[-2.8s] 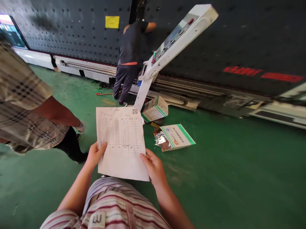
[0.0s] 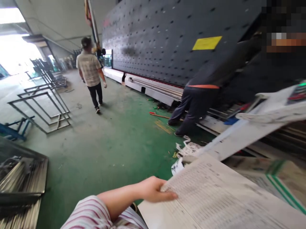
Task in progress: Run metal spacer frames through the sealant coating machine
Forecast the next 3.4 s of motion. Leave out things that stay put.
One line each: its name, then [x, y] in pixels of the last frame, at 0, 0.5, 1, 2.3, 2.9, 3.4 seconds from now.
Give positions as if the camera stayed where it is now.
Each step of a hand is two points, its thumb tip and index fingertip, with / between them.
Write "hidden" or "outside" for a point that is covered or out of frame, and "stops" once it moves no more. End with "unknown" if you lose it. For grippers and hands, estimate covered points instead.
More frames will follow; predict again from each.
printed paper sheet with QR code: [210, 200] [226, 223] outside outside outside hidden
left hand: [177, 199]/[170, 198] [181, 193]/[168, 197] [222, 220]/[200, 219] [220, 228]/[208, 222] outside outside

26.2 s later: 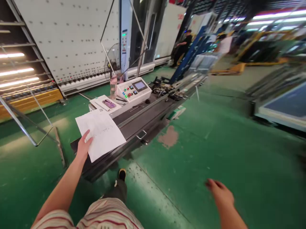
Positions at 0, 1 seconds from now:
printed paper sheet with QR code: [100, 132] [99, 105]
left hand: [93, 137]/[88, 131] [95, 108]/[91, 105]

